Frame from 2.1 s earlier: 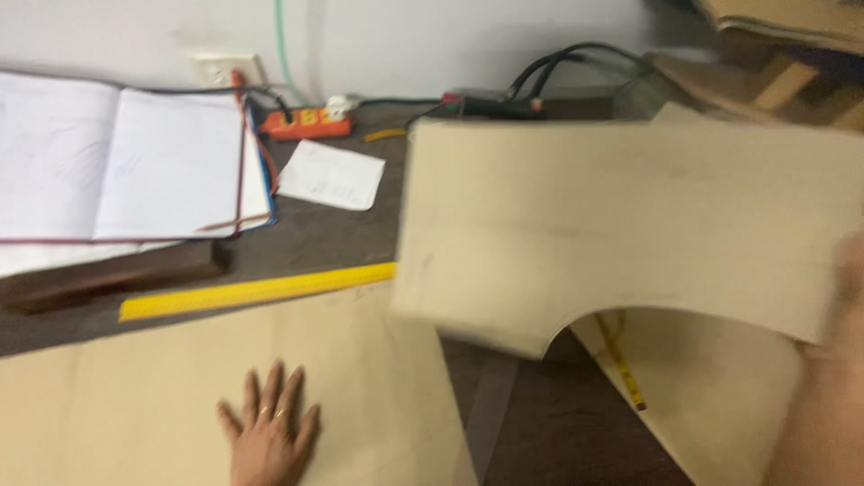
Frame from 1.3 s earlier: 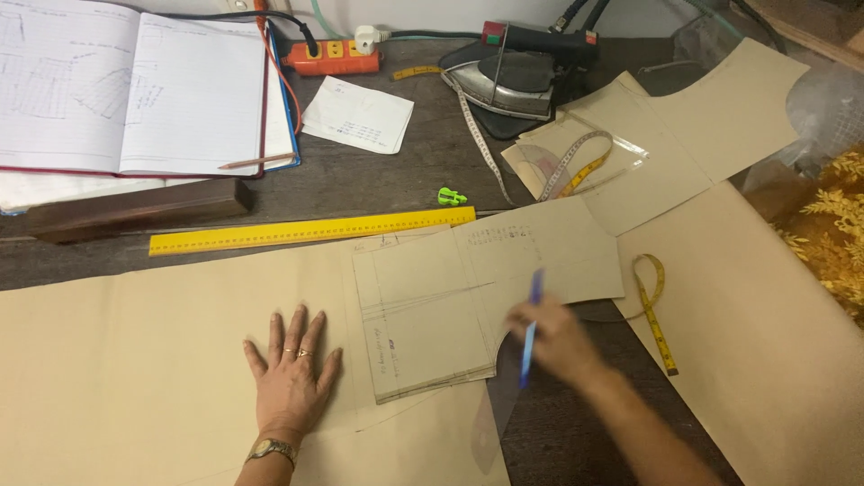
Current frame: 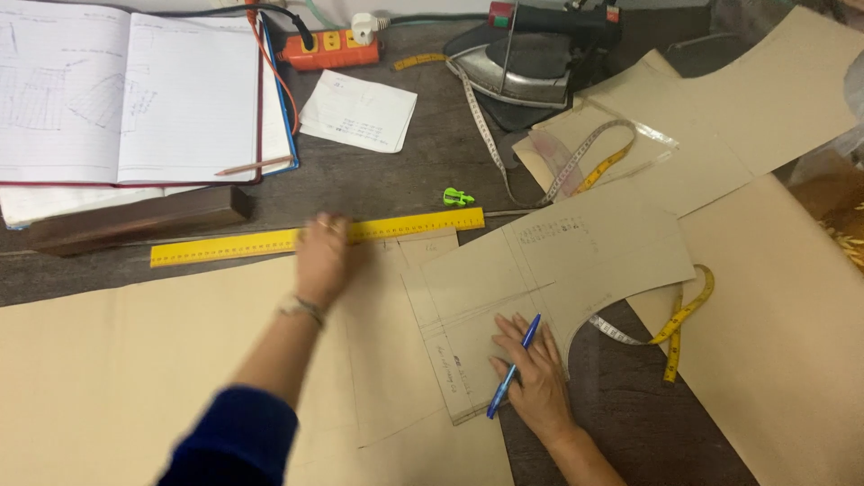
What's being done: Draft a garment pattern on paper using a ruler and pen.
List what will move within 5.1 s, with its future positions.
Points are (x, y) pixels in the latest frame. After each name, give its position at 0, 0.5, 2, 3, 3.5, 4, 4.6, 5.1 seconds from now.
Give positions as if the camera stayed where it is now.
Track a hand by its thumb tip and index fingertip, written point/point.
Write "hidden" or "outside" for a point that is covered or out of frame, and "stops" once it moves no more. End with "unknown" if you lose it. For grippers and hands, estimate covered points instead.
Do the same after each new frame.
long yellow ruler: (319, 236) (315, 221) (294, 390) (240, 393) (241, 376) (250, 370) (262, 371) (261, 368)
blue ballpoint pen: (513, 366) (512, 364) (516, 351) stops
left hand: (328, 249)/(342, 224) (329, 215)/(327, 211) (312, 372)/(302, 378) (298, 363)/(286, 372) (297, 352)/(288, 358) (298, 353)/(273, 370) (299, 349)/(282, 368) (298, 345)/(279, 366)
right hand: (492, 361)/(491, 338) (493, 357)/(493, 338) (497, 340)/(500, 327) (500, 345)/(502, 327) (502, 343)/(501, 326) stops

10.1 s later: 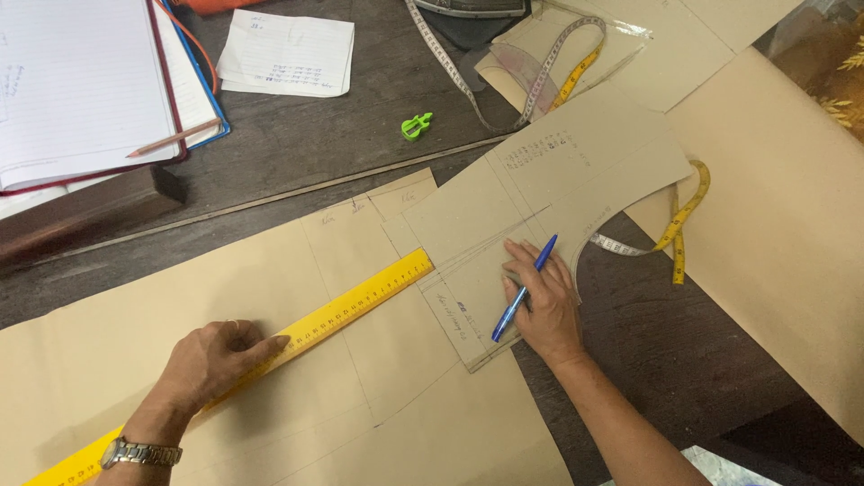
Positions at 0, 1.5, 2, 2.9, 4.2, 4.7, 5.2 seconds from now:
long yellow ruler: (246, 369) (229, 367) (275, 258) (415, 342) (499, 422) (505, 430) (511, 428)
left hand: (283, 340)/(253, 367) (274, 335)/(247, 359) (245, 239)/(237, 242) (390, 295)/(371, 286) (421, 312)/(439, 336) (430, 318)/(446, 348) (436, 320)/(451, 348)

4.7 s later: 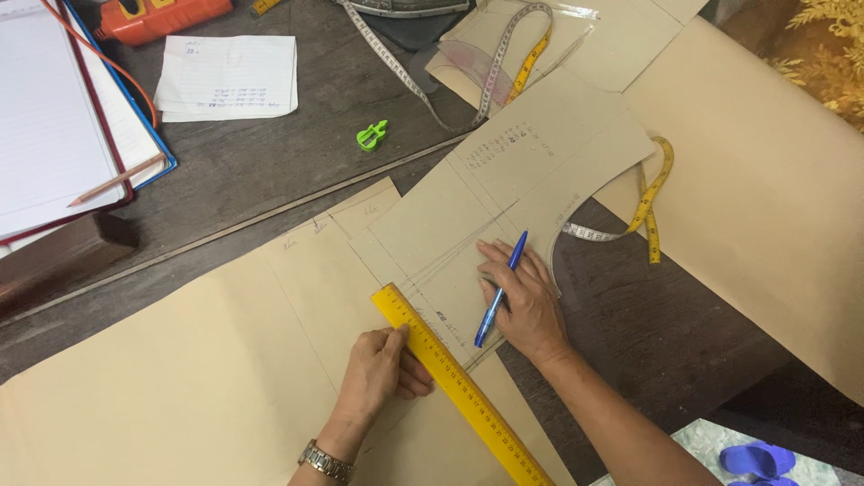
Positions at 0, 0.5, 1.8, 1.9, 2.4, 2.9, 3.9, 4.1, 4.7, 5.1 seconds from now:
brown paper bodice pattern piece with handwritten notes: (506, 212) (506, 212) (506, 212) (506, 212) (506, 212) (503, 200) (509, 203) (528, 204) (535, 203) (554, 203)
long yellow ruler: (491, 427) (497, 424) (499, 425) (500, 423) (509, 421) (494, 406) (498, 412) (498, 415) (471, 402) (475, 383)
blue ballpoint pen: (501, 289) (502, 288) (503, 288) (502, 288) (502, 288) (543, 262) (578, 237) (599, 235) (595, 240) (612, 243)
left hand: (403, 324)/(424, 352) (410, 325)/(429, 351) (411, 324)/(432, 355) (412, 323)/(436, 349) (421, 325)/(441, 359) (417, 320)/(433, 347) (419, 319)/(435, 348) (419, 320)/(435, 348) (399, 310)/(404, 326) (404, 288)/(406, 307)
right hand: (481, 281)/(478, 271) (481, 282)/(478, 270) (480, 281)/(479, 270) (481, 280)/(478, 269) (481, 280)/(477, 270) (520, 250)/(529, 232) (560, 227)/(563, 224) (580, 225)/(585, 222) (583, 229)/(581, 225) (601, 233)/(598, 225)

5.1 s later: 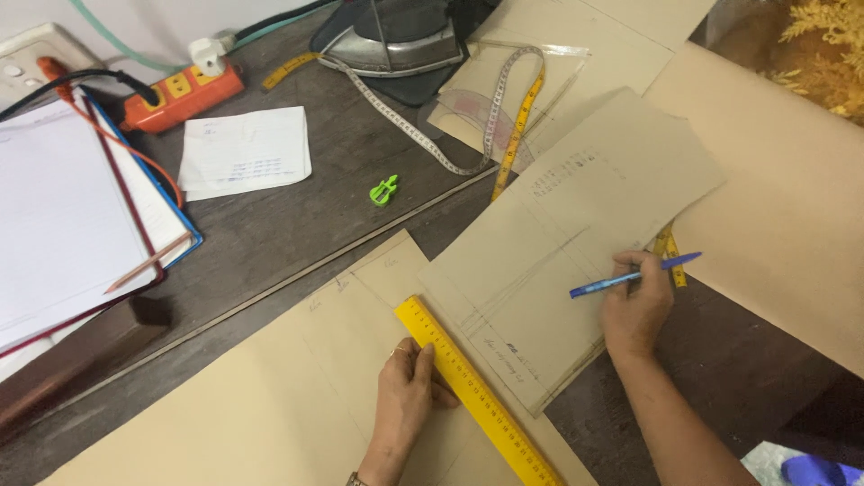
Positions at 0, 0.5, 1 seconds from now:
long yellow ruler: (513, 440) (535, 396) (533, 391)
left hand: (429, 345)/(433, 364) (451, 316)/(455, 335) (450, 310)/(454, 328)

